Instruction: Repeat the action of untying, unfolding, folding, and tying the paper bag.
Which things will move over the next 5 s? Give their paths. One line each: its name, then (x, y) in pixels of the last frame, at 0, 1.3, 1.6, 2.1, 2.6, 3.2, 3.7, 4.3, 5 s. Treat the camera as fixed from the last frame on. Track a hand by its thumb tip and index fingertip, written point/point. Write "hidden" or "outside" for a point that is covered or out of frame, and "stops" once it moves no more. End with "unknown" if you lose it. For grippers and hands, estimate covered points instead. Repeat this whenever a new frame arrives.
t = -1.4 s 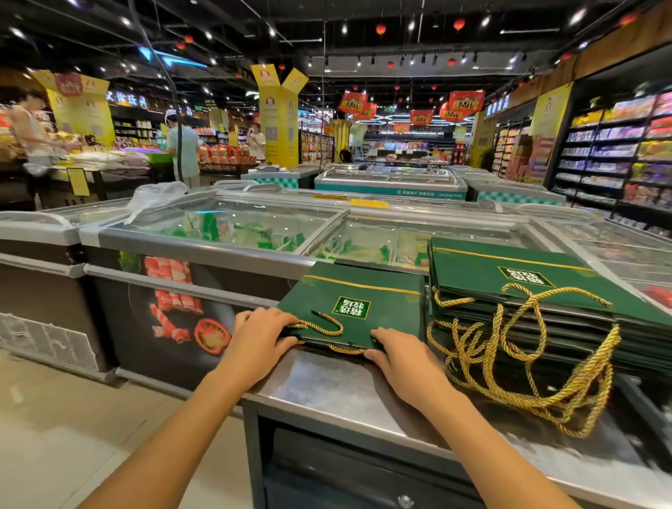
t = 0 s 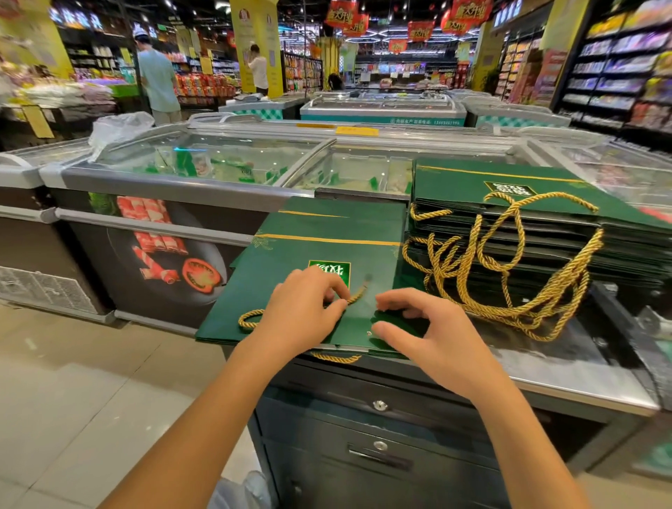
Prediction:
green paper bag with gold rope handles: (320, 285) (323, 290) (325, 290) (329, 290) (329, 290) (331, 287) (334, 283) (332, 284) (308, 282)
left hand: (348, 296)/(348, 294) (364, 343)/(367, 326) (362, 342)/(365, 328) (361, 339)/(366, 327) (363, 317)/(368, 322) (374, 331)/(364, 326) (356, 364)/(342, 371) (249, 301)/(245, 280) (247, 314)/(257, 298)
right hand: (376, 328)/(374, 299) (382, 318)/(377, 316) (378, 320)/(373, 320) (376, 317)/(372, 318) (385, 327)/(369, 323) (389, 319)/(372, 318) (390, 324)/(378, 318) (384, 329)/(376, 318) (308, 284)/(310, 288)

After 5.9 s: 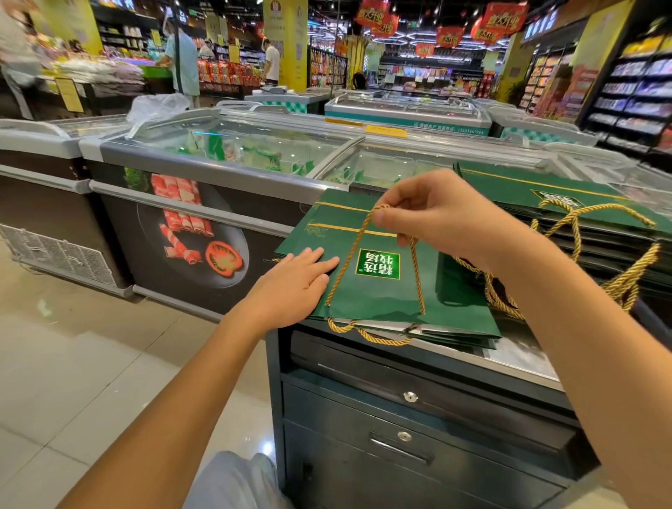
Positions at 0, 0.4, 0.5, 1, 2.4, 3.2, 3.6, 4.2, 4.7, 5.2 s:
green paper bag with gold rope handles: (383, 271) (384, 270) (385, 270) (376, 266) (357, 170) (357, 263) (358, 267) (365, 273) (370, 268) (355, 273)
left hand: (324, 272)/(337, 252) (325, 271)/(337, 251) (325, 270)/(337, 252) (323, 276)/(312, 260) (297, 251)/(283, 215) (277, 265)/(281, 257) (335, 268)/(338, 248) (339, 268)/(346, 254) (337, 268)/(344, 251) (300, 260)/(305, 239)
right hand: (374, 214)/(377, 221) (392, 179)/(395, 187) (398, 177)/(398, 184) (360, 291)/(360, 260) (404, 193)/(404, 181) (358, 326)/(351, 291) (360, 319)/(360, 310) (357, 236)/(359, 241) (359, 190)/(364, 193) (367, 239)/(365, 220)

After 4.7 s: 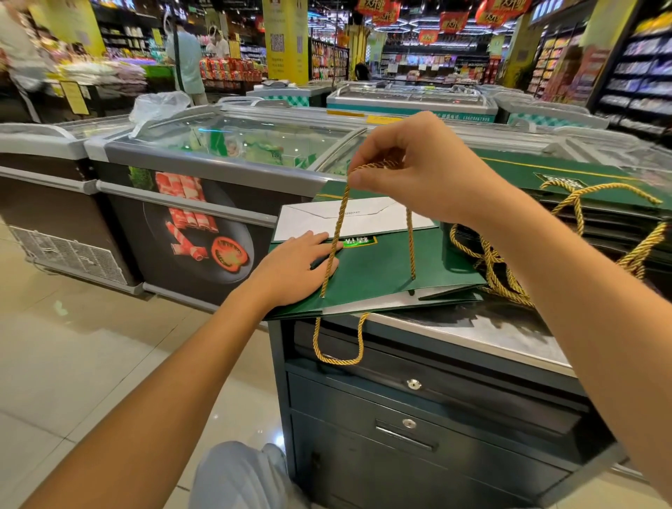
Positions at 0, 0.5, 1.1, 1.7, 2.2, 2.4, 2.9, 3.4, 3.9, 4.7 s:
green paper bag with gold rope handles: (368, 256) (353, 262) (353, 238) (390, 164) (349, 152) (363, 136) (503, 100) (592, 158) (567, 179) (567, 179)
left hand: (336, 257)/(343, 240) (299, 250)/(304, 230) (263, 212)/(268, 203) (341, 253)/(324, 242) (258, 214)/(241, 172) (260, 190)/(251, 149) (417, 130)/(405, 89) (552, 160)/(490, 137) (529, 121)/(516, 96) (538, 202)/(531, 184)
right hand: (352, 176)/(357, 179) (364, 227)/(362, 208) (331, 290)/(333, 244) (452, 143)/(429, 164) (461, 166)/(458, 197) (467, 169)/(499, 127) (612, 116)/(652, 74) outside (667, 146)/outside (552, 209)/(559, 189)

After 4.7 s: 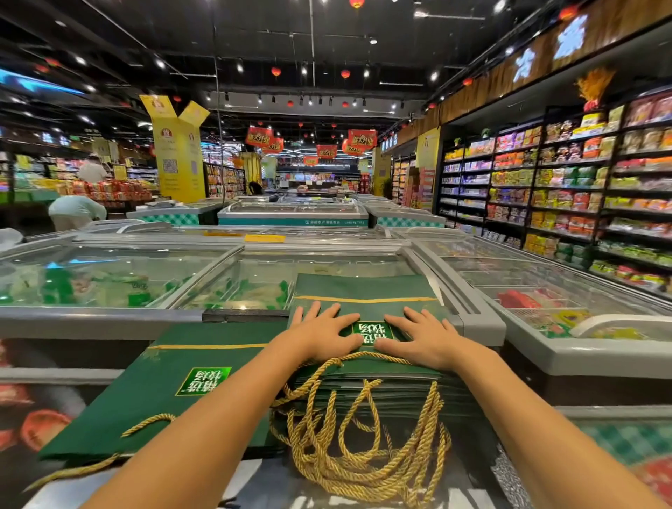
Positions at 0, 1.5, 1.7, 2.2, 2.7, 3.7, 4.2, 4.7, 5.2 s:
green paper bag with gold rope handles: (194, 388) (129, 484) (123, 488) (131, 489) (134, 487) (135, 502) (131, 507) (131, 507) (147, 490)
left hand: (363, 334)/(359, 312) outside/(70, 504) outside outside outside/(170, 460) outside (186, 497)/outside outside (225, 494)/(218, 503)
right hand: (373, 341)/(382, 314) outside/(193, 477) outside/(200, 481) (235, 492)/(209, 503) (219, 490)/(215, 496) (218, 471)/(218, 474) (224, 497)/(203, 486) (227, 483)/(211, 469) (232, 475)/(209, 470)

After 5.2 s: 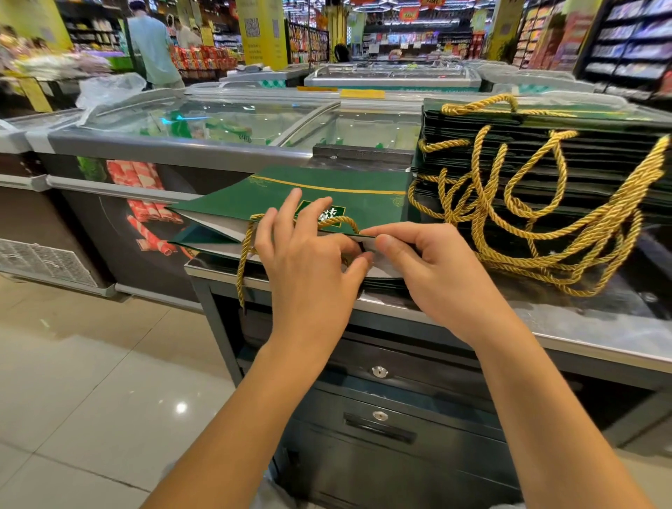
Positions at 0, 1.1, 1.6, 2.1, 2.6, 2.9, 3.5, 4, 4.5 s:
green paper bag with gold rope handles: (320, 213) (324, 222) (323, 216) (319, 219) (314, 210) (318, 213) (310, 206) (262, 118) (301, 91)
left hand: (371, 256)/(363, 261) (247, 233)/(262, 222) (242, 230)/(261, 219) (242, 230)/(260, 221) (241, 230)/(260, 219) (243, 233)/(260, 222) (198, 207)/(189, 192) (119, 53)/(128, 45) (239, 202)/(268, 218)
right hand: (381, 236)/(359, 230) (368, 254)/(359, 248) (315, 226)/(326, 231) (285, 189)/(301, 199) (294, 65)/(312, 94) (321, 62)/(328, 89) (260, 284)/(266, 213) (307, 189)/(258, 114) (321, 93)/(303, 70)

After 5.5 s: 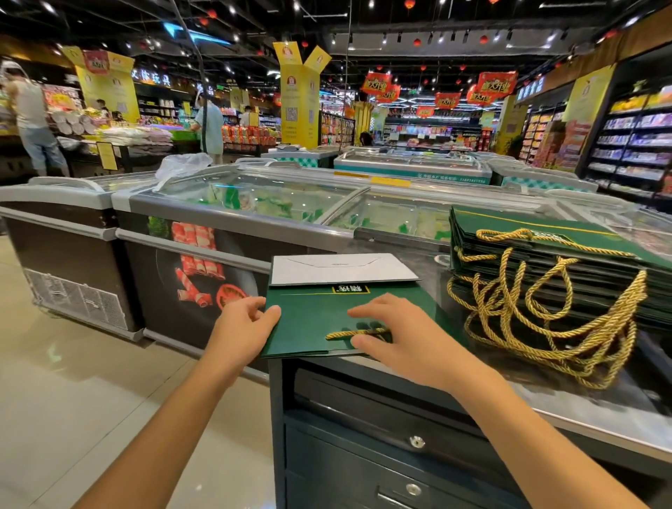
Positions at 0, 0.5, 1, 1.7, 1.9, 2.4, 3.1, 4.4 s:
green paper bag with gold rope handles: (352, 302) (351, 304) (358, 309) (360, 309) (360, 308) (345, 286) (361, 234) (353, 226)
left hand: (276, 306)/(274, 295) (323, 308)/(332, 294) (321, 307)/(334, 295) (322, 310)/(334, 300) (291, 307)/(292, 289) (273, 285)/(274, 280) (338, 198)/(335, 194) (263, 271)/(252, 241)
right hand: (352, 337)/(344, 319) (355, 326)/(347, 317) (351, 280)/(348, 284) (368, 225)/(366, 232) (370, 259)/(363, 239) (342, 342)/(324, 284) (365, 268)/(360, 220) (444, 206)/(472, 179)

